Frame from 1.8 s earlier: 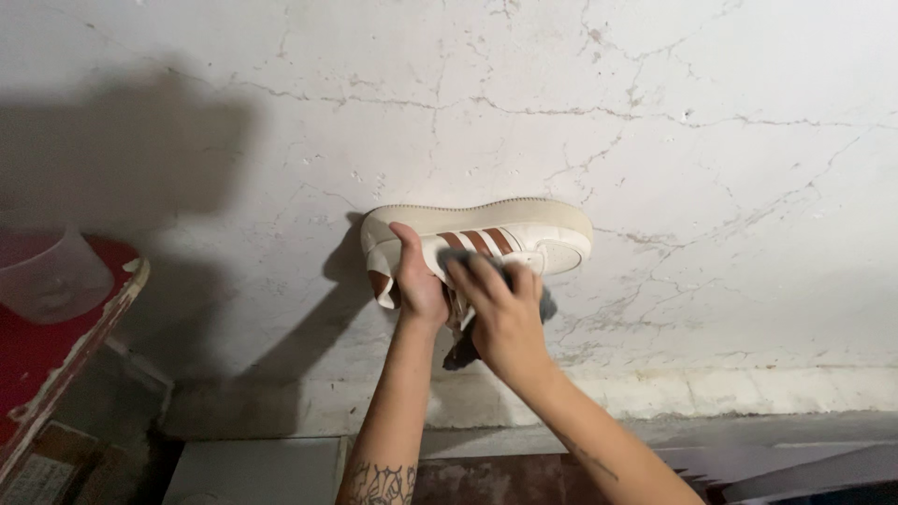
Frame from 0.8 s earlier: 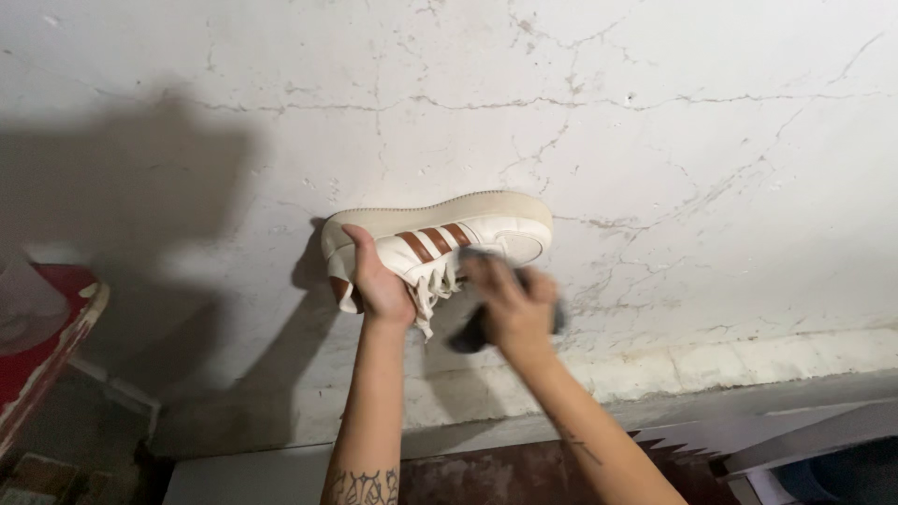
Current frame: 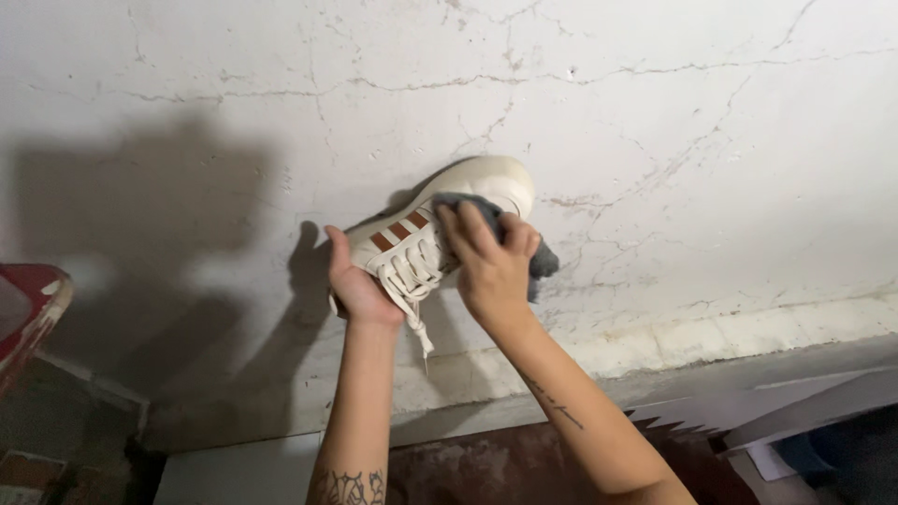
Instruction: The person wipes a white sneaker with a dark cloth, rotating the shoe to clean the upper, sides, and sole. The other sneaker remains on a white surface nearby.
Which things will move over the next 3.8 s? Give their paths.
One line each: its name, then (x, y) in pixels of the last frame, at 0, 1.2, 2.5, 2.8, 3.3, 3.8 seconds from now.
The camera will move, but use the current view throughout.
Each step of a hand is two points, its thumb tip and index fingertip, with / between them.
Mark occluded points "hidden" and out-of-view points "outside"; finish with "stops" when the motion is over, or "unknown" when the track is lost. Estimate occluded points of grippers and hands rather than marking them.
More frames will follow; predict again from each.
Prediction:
white sneaker with brown stripes: (428, 236) (421, 199) (419, 201) (421, 209) (373, 164) (376, 163)
dark gray cloth: (497, 234) (451, 233) (512, 191) (461, 255) (427, 216) (402, 249)
left hand: (325, 230)/(387, 208) (399, 236)/(438, 207) (402, 238)/(428, 205) (397, 239)/(430, 204) (300, 210)/(355, 165) (326, 218)/(370, 170)
right hand: (490, 244)/(464, 208) (458, 232)/(451, 200) (486, 157)/(467, 110) (460, 233)/(473, 194) (420, 212)/(424, 168) (405, 257)/(405, 218)

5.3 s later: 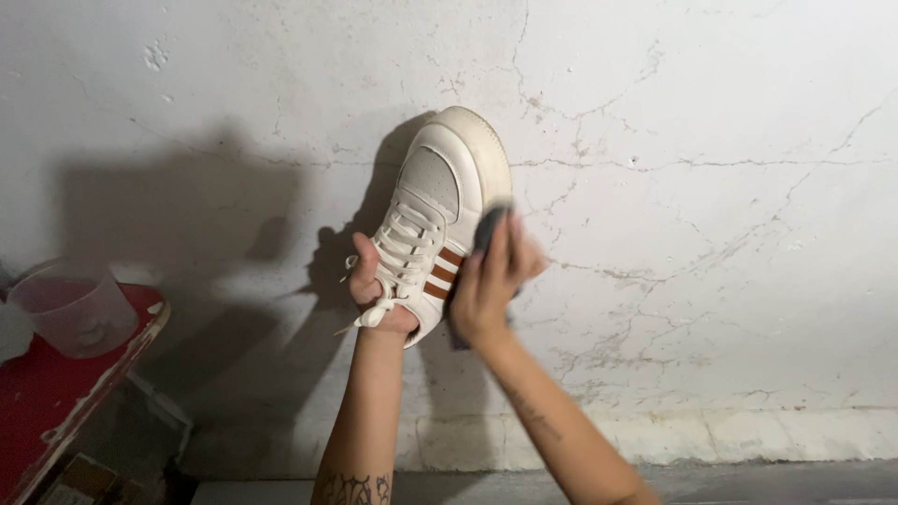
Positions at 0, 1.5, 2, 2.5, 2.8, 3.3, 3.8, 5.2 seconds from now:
white sneaker with brown stripes: (436, 224) (445, 219) (447, 221) (447, 218) (448, 221) (453, 222) (457, 221) (446, 230)
dark gray cloth: (484, 260) (462, 327) (466, 329) (475, 315) (481, 318) (499, 297) (504, 274) (500, 163)
left hand: (357, 237)/(422, 208) (363, 246)/(412, 210) (365, 249)/(414, 213) (369, 254)/(419, 214) (370, 255)/(418, 216) (384, 259)/(426, 222) (389, 260)/(436, 223) (396, 269)/(437, 224)
right hand: (480, 252)/(504, 219) (455, 339)/(443, 319) (457, 329)/(443, 319) (458, 323)/(447, 308) (472, 318)/(459, 309) (481, 295)/(479, 278) (487, 280)/(481, 259) (500, 117)/(480, 77)

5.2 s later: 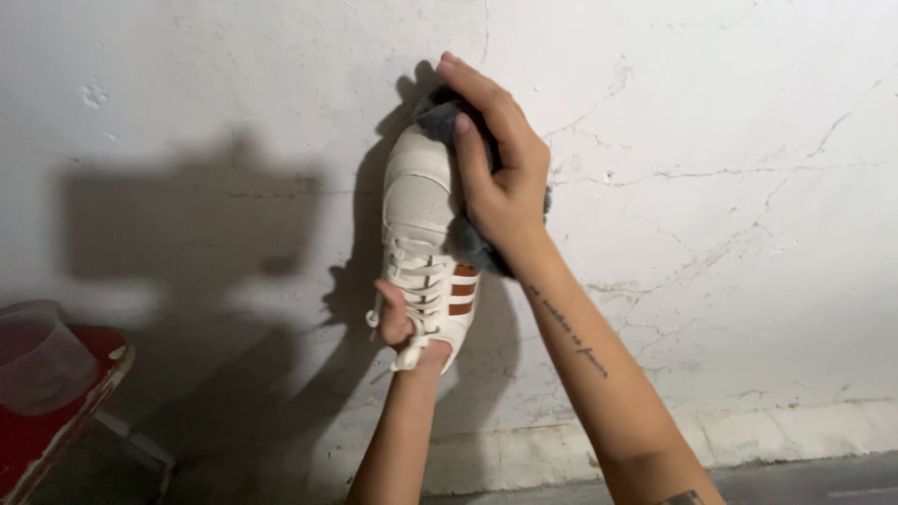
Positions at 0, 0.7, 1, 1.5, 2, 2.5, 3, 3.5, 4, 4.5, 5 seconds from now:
white sneaker with brown stripes: (428, 241) (434, 243) (445, 319) (411, 411) (426, 429) (451, 488) outside (431, 501) (430, 492) (433, 495) (432, 485)
dark gray cloth: (477, 175) (478, 314) (495, 359) (464, 435) (469, 442) (480, 449) (484, 456) (457, 457) (452, 441) (431, 443) (423, 436)
left hand: (379, 284)/(419, 236) (369, 271)/(414, 231) (384, 316)/(434, 298) (373, 412)/(399, 385) (437, 464)/(442, 494) (407, 434)/(409, 484) (418, 419)/(418, 467) (407, 414)/(410, 450) (401, 411)/(413, 438) (400, 409)/(409, 431) (384, 410)/(401, 432)
right hand: (475, 129)/(452, 90) (494, 341)/(480, 320) (508, 366)/(505, 326) outside/(464, 438) outside/(473, 440) (489, 452)/(480, 453) (465, 495)/(450, 481) outside (445, 478)/(430, 478) (442, 469)/(426, 466) (430, 451)/(415, 462)

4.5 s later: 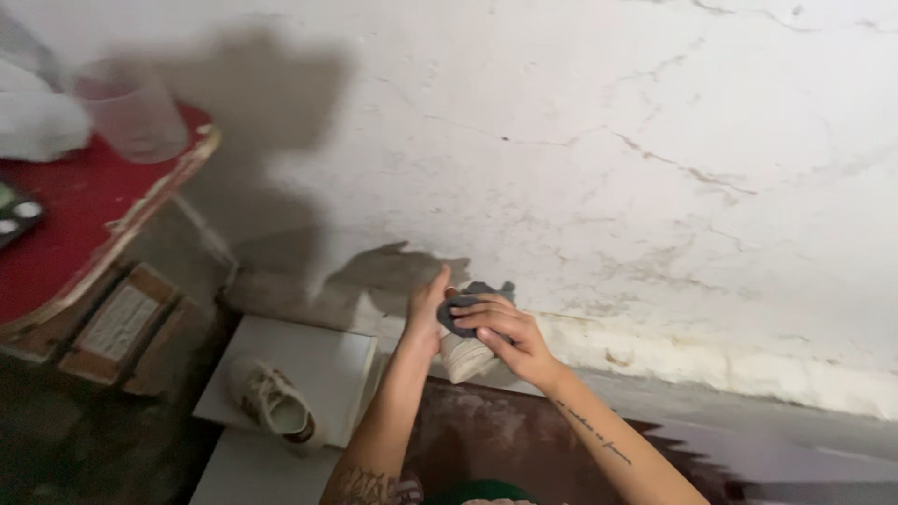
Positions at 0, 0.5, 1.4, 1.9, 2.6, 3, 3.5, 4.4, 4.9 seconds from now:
white sneaker with brown stripes: (462, 348) (462, 340) (468, 341) (468, 287) (454, 294) (456, 300) (473, 298) (456, 294) (458, 299)
dark gray cloth: (474, 304) (469, 296) (483, 272) (493, 312) (488, 305) (489, 327) (511, 300) (500, 314) (502, 316)
left hand: (445, 269)/(450, 290) (429, 266)/(441, 289) (434, 265)/(456, 264) (425, 280)/(444, 280) (408, 275)/(422, 278) (409, 271)/(420, 278) (426, 269)/(470, 276) (412, 265)/(482, 300) (401, 260)/(480, 294)
right hand: (481, 329)/(466, 323) (474, 310)/(456, 316) (458, 304)/(454, 274) (460, 339)/(458, 305) (489, 319)/(486, 297) (491, 348)/(481, 328) (491, 330)/(475, 299) (495, 338)/(462, 320) (495, 345)/(458, 333)

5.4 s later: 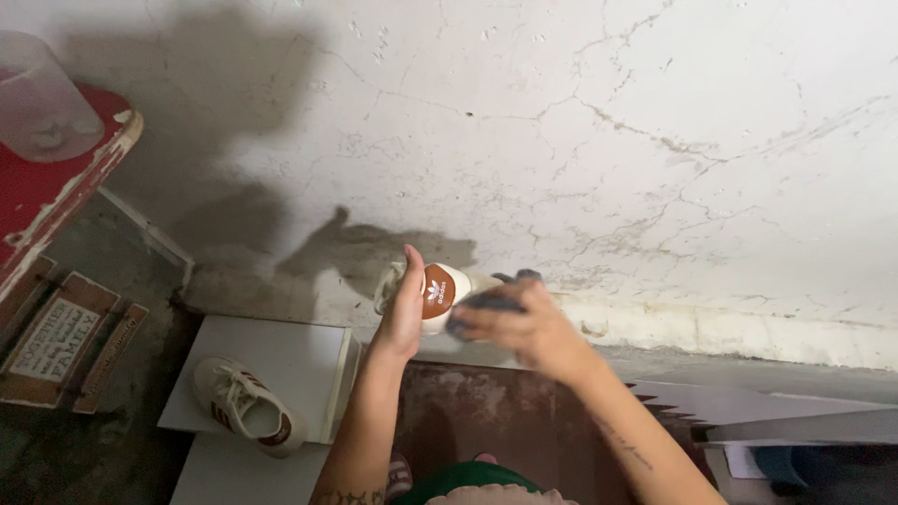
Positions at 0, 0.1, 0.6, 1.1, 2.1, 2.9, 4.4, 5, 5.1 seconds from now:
white sneaker with brown stripes: (436, 296) (441, 302) (447, 303) (458, 316) (457, 261) (455, 256) (459, 272) (433, 275) (433, 269)
dark gray cloth: (494, 302) (503, 300) (503, 303) (519, 330) (527, 307) (486, 280) (497, 276) (476, 255) (467, 278)
left hand: (404, 251)/(452, 275) (410, 252)/(456, 278) (419, 245)/(447, 267) (431, 257)/(452, 284) (464, 273)/(465, 256) (423, 236)/(438, 224) (421, 243)/(443, 243) (396, 227)/(413, 242) (383, 226)/(401, 232)
right hand: (500, 325)/(456, 328) (512, 311)/(471, 308) (504, 315)/(482, 317) (526, 304)/(494, 293) (531, 283)/(526, 252) (484, 291)/(465, 268) (481, 291)/(500, 258) (467, 275)/(466, 238) (459, 301)/(459, 273)

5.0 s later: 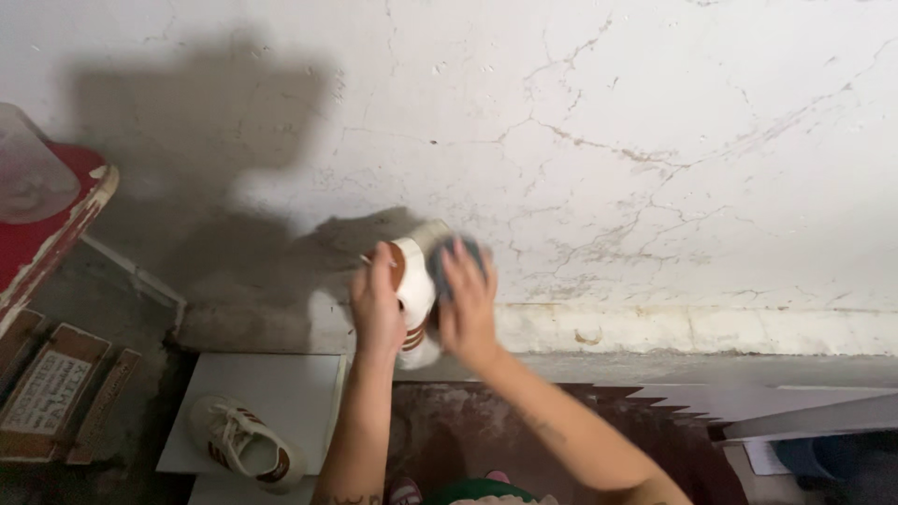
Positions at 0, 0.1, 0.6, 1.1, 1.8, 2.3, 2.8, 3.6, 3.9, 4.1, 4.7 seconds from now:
white sneaker with brown stripes: (418, 292) (417, 286) (435, 264) (428, 291) (431, 286) (425, 288) (427, 292) (437, 301) (421, 285) (442, 288) (452, 296)
dark gray cloth: (456, 269) (451, 293) (484, 286) (496, 290) (487, 280) (494, 293) (478, 307) (507, 269) (502, 288) (532, 285) (500, 237)
left hand: (378, 247)/(396, 260) (365, 247)/(383, 252) (377, 242)/(396, 238) (434, 281)/(434, 304) (396, 277)/(446, 268) (387, 283)/(423, 274) (404, 297)/(434, 306) (418, 282)/(432, 302) (380, 276)/(409, 277) (386, 275)/(426, 272) (411, 287)/(450, 275)
right hand: (448, 290)/(444, 254) (445, 316)/(441, 288) (451, 334)/(487, 262) (475, 335)/(463, 269) (470, 295)/(442, 272) (508, 335)/(460, 337) (471, 337)/(450, 340) (474, 291)/(455, 262) (484, 324)/(452, 307) (531, 294)/(527, 273) (487, 257)/(484, 248)

